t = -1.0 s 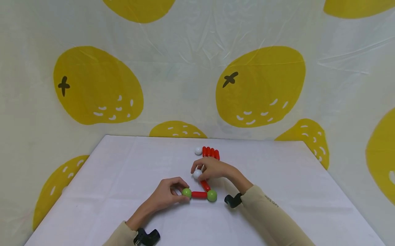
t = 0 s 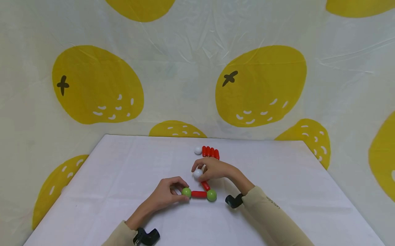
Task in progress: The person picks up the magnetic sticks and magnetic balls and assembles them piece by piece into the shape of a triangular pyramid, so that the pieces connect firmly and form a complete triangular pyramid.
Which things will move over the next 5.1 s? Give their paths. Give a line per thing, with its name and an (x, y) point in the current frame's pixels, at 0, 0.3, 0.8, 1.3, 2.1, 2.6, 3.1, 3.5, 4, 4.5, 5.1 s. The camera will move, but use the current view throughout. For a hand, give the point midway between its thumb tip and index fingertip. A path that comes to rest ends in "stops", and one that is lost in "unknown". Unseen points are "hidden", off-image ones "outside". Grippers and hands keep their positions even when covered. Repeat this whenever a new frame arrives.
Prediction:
red magnetic stick: (217, 154) (217, 154) (217, 154) (217, 154) (217, 154) (217, 154) (216, 156) (216, 155) (217, 156) (217, 155) (208, 161)
right hand: (198, 177) (198, 177) (198, 178) (198, 178) (208, 160) (219, 150) (219, 153) (220, 154) (221, 152) (221, 150) (211, 157)

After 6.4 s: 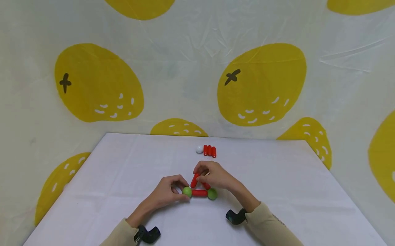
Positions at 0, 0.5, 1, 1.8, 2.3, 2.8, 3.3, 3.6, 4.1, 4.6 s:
right hand: (200, 177) (199, 178) (199, 177) (206, 177) stops

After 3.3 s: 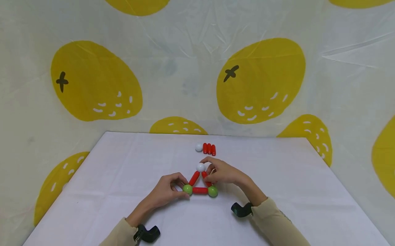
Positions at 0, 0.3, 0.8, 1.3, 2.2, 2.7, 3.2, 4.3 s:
right hand: (206, 173) (206, 173) (207, 172) (208, 174) (210, 171) (218, 156) (220, 147) (220, 148)

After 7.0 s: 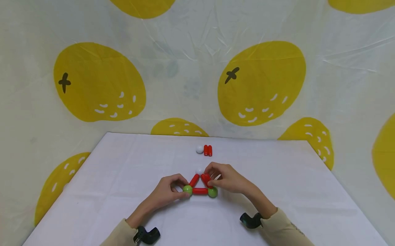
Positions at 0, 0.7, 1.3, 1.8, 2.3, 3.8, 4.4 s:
right hand: (210, 180) (209, 181) (213, 168) (218, 149) (216, 148) (216, 148) (210, 154)

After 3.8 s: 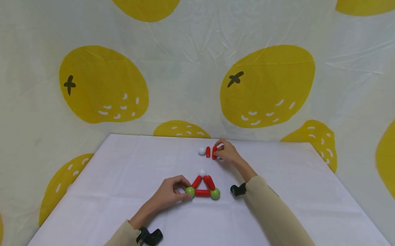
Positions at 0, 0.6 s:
right hand: (219, 150) (213, 156)

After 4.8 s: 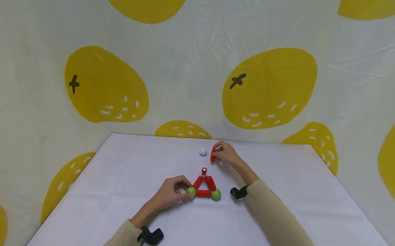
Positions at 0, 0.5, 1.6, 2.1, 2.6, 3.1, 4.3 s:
red magnetic stick: (213, 155) (215, 157) (201, 176) (198, 182) stops
right hand: (217, 151) (218, 154) (206, 174) (203, 180) (201, 180) (203, 181) (212, 149)

